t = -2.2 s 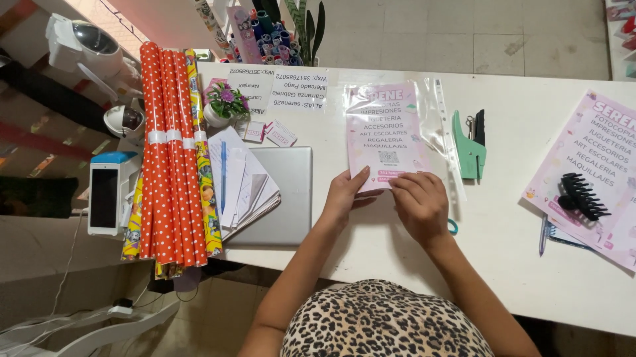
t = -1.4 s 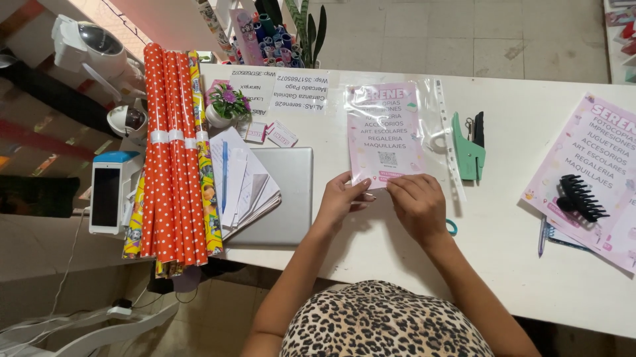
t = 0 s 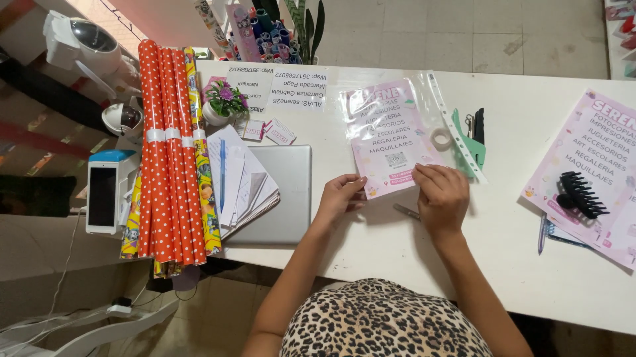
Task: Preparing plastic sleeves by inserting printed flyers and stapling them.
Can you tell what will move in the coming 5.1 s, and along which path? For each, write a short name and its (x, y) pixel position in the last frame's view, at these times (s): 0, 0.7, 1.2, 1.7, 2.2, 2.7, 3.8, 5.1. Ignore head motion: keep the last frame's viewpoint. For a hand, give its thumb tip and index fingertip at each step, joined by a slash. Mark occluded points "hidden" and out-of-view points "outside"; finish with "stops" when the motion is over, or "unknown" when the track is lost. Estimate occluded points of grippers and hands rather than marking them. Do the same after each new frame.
clear plastic sleeve with pink flyer: (397, 137) (391, 138) (388, 138) (384, 139) (387, 147) (372, 156) (370, 161) (391, 194)
left hand: (365, 179)/(365, 181) (407, 202)/(402, 167) (404, 192)/(400, 188) (398, 185)/(401, 178) (414, 198)/(416, 181) (405, 164)/(398, 137) (421, 136)/(412, 105) (438, 170)/(441, 118)
right hand: (421, 174)/(413, 171) (427, 175)/(420, 170) (432, 178)/(427, 177) (408, 196)/(401, 187) (389, 178)/(403, 142) (372, 191)/(384, 147) (404, 208)/(404, 201) (438, 193)/(443, 172)

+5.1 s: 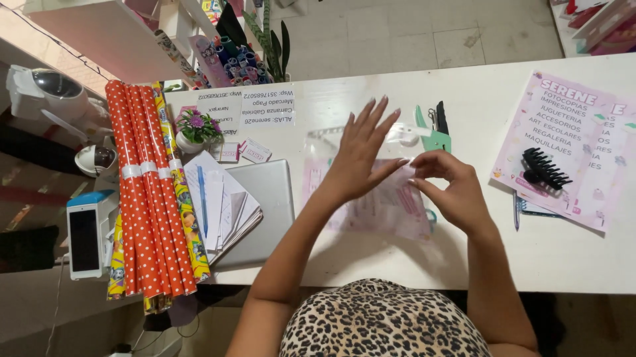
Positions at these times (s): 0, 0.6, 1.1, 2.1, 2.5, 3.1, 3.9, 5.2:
clear plastic sleeve with pink flyer: (368, 190) (402, 201) (432, 182) (411, 172) (412, 151) (366, 155) (383, 172) (382, 161)
left hand: (407, 160)/(401, 111) (376, 143)/(380, 143) (376, 158)/(376, 150) (365, 136)/(365, 135) (357, 152)/(358, 151) (351, 165)/(359, 161) (330, 204)/(337, 202) (321, 177)/(314, 168)
right hand: (411, 182)/(413, 162) (460, 169)/(467, 166) (502, 139)/(503, 145) (483, 135)/(503, 98) (485, 120)/(498, 115) (413, 177)/(421, 162) (426, 217)/(419, 211) (434, 188)/(437, 189)

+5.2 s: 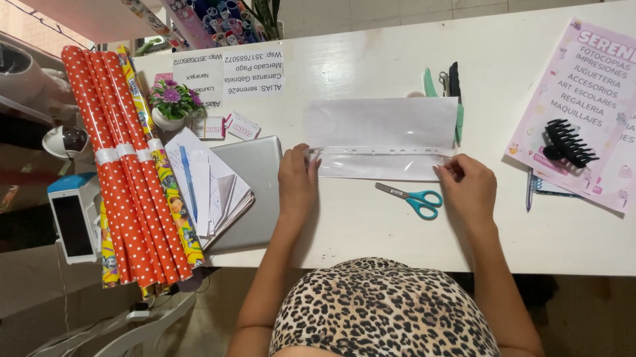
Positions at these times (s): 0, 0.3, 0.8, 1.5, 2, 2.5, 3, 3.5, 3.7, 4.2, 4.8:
clear plastic sleeve with pink flyer: (383, 139) (382, 139) (390, 134) (385, 138) (380, 139) (385, 155) (393, 147) (367, 152) (371, 154) (381, 155) (379, 152)
teal-handled scissors: (411, 197) (411, 197) (411, 197) (412, 196) (425, 210) (480, 207) stops
left hand: (314, 158)/(306, 148) (380, 194)/(385, 170) (391, 213)/(395, 172) (374, 185)/(388, 170) (374, 184)/(386, 168) (373, 192)/(376, 167) (331, 184)/(319, 178) (306, 184)/(305, 184) (308, 183)/(307, 185) (312, 181)/(308, 179) (399, 225)/(402, 196)
right hand: (440, 169)/(443, 170) (441, 171)/(445, 171) (446, 171)/(450, 173) (419, 180)/(434, 165) (428, 215)/(428, 205) (443, 188)/(449, 168) (469, 159)/(465, 161) (440, 167)/(445, 171) (442, 170)/(446, 182) (447, 170)/(453, 178) (451, 172)/(453, 179)

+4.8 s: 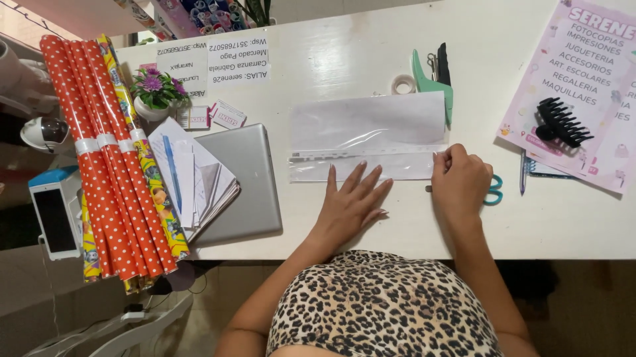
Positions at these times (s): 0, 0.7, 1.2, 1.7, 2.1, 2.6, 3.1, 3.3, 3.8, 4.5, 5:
clear plastic sleeve with pink flyer: (368, 137) (371, 136) (375, 130) (375, 129) (375, 127) (390, 118) (388, 119) (388, 117) (370, 141) (373, 153) (379, 149)
left hand: (388, 210)/(391, 181) (381, 201)/(378, 164) (381, 195)/(381, 159) (375, 196)/(377, 162) (348, 160)/(346, 133) (334, 150)/(328, 122) (367, 168)/(376, 158) (369, 162)/(378, 152) (364, 183)/(366, 171) (358, 193)/(363, 188) (357, 191)/(359, 187)
right hand: (443, 156)/(444, 163) (439, 159)/(443, 160) (447, 154)/(451, 153) (359, 202)/(371, 165) (357, 207)/(389, 161) (376, 188)/(414, 155) (384, 180)/(415, 153) (385, 180)/(414, 152) (381, 185)/(374, 172) (379, 191)/(375, 184) (383, 188)/(374, 183)

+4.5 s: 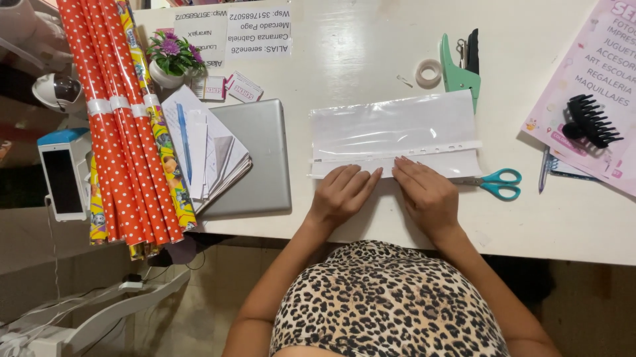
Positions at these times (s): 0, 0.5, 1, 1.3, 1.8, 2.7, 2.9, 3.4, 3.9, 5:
clear plastic sleeve with pink flyer: (394, 137) (400, 134) (401, 130) (412, 129) (408, 128) (368, 126) (368, 127) (371, 126) (372, 124) (372, 121)
mint green plier stapler: (461, 75) (461, 75) (461, 75) (461, 75) (461, 75) (461, 75) (461, 75) (461, 75) (461, 75) (466, 52)
left hand: (374, 177)/(380, 172) (373, 175)/(375, 171) (365, 174)/(369, 167) (342, 165)/(349, 158) (372, 176)/(381, 165) (355, 171)/(361, 163) (356, 172)/(364, 165) (364, 171)/(366, 163) (354, 165)/(362, 158) (391, 185)/(391, 154)
right hand: (395, 176)/(391, 170) (400, 174)/(390, 169) (402, 171)/(394, 165) (408, 169)/(401, 160) (403, 169)/(397, 162) (431, 163)/(425, 152) (431, 164)/(427, 151) (426, 165)/(426, 152) (386, 170)/(387, 142) (445, 99)/(469, 66)

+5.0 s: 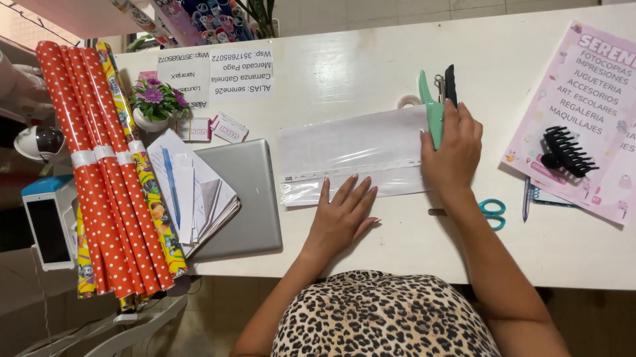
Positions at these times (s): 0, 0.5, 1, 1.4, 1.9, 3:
mint green plier stapler: (439, 114) (444, 108) (450, 98) (412, 155) (414, 160) (414, 151)
left hand: (380, 220)/(378, 188) (380, 219)/(379, 189) (379, 217)/(378, 187) (380, 219)/(379, 189) (380, 219)/(379, 189) (386, 184)/(388, 160)
right hand: (427, 133)/(448, 102) (443, 136)/(469, 110) (460, 125)/(499, 127) (409, 175)/(449, 180) (415, 181)/(442, 167) (397, 150)/(414, 126)

